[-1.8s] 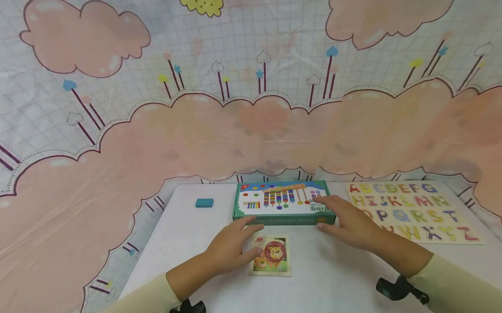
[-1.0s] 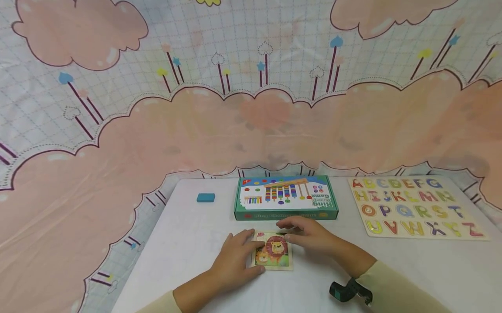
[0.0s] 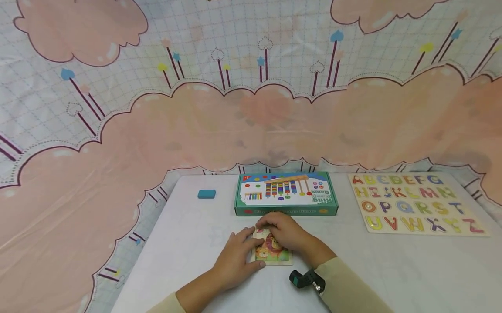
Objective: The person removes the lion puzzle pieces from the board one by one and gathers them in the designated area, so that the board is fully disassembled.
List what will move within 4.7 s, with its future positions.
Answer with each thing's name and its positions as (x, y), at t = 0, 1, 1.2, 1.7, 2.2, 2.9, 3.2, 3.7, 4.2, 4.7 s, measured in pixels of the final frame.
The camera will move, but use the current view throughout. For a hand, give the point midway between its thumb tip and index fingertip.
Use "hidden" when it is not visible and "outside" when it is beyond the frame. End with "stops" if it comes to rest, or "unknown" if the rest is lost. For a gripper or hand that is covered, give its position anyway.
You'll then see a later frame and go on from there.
cream puzzle piece with red logo: (261, 232) (261, 232) (260, 233) (261, 232) (261, 232) (261, 232) (261, 232) (260, 233) (262, 232) (274, 225)
right hand: (257, 227) (256, 228) (257, 229) (257, 228) (256, 229) (257, 232) (257, 232) (256, 231) (255, 228) (266, 224)

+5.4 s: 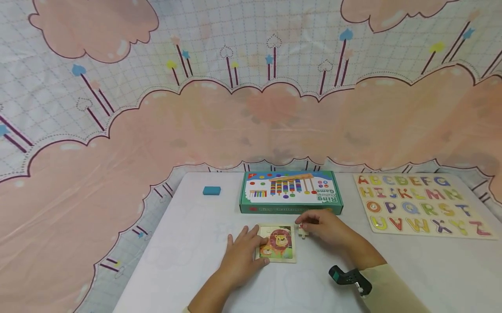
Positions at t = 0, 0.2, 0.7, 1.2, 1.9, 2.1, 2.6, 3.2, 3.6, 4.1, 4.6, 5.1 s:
right hand: (293, 225) (294, 227) (296, 227) (295, 223) (274, 228) (267, 228) (266, 231) (268, 232) (268, 232) (266, 231) (266, 229) (266, 228)

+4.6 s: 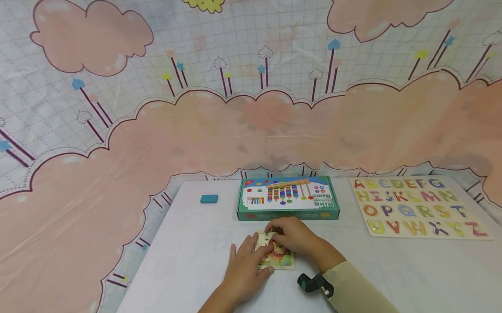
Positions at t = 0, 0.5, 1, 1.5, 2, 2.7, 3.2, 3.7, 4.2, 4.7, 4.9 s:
cream puzzle piece with red mane: (272, 237) (272, 235) (284, 233) (302, 233) (312, 235) (316, 237) stops
right hand: (263, 235) (264, 233) (278, 231) (294, 232) (304, 234) (307, 236) (308, 235) (309, 235) (309, 231) (303, 229) (297, 229)

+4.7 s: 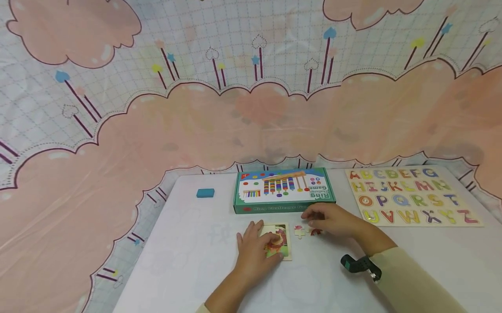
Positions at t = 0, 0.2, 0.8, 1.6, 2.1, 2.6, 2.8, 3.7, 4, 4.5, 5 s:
dark green and red puzzle piece: (282, 230) (282, 230) (281, 231) (282, 229) (281, 229) (281, 229) (281, 229) (289, 229) (299, 229) (314, 227) (326, 229)
right hand: (299, 221) (293, 222) (275, 229) (275, 233) (274, 232) (271, 227) (271, 227) (282, 225) (291, 225) (306, 225) (318, 226)

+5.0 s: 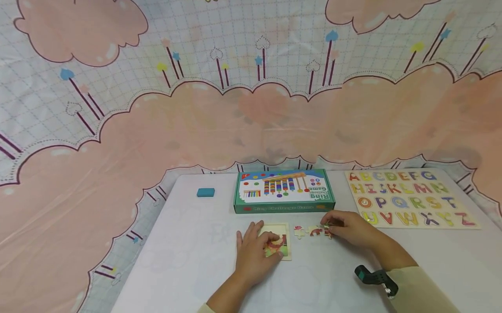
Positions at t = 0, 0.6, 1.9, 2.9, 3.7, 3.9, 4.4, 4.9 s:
left hand: (275, 246) (275, 246) (271, 246) (251, 253) stops
right hand: (318, 227) (318, 229) (313, 224) (271, 227) (258, 237) stops

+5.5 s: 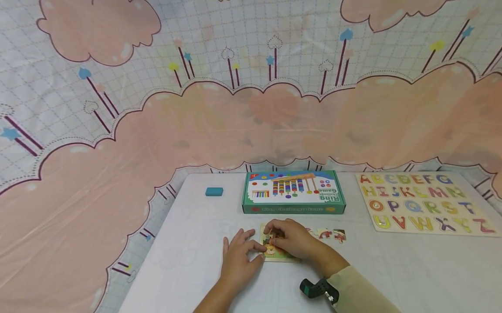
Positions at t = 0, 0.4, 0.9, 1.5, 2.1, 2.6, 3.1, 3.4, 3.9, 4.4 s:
green and orange puzzle piece: (270, 238) (269, 238) (270, 235) (283, 231) (303, 235) (309, 246) (309, 248) stops
right hand: (262, 237) (261, 235) (261, 233) (276, 225) (296, 234) (300, 245) (300, 246) (302, 241) (310, 224) (292, 222)

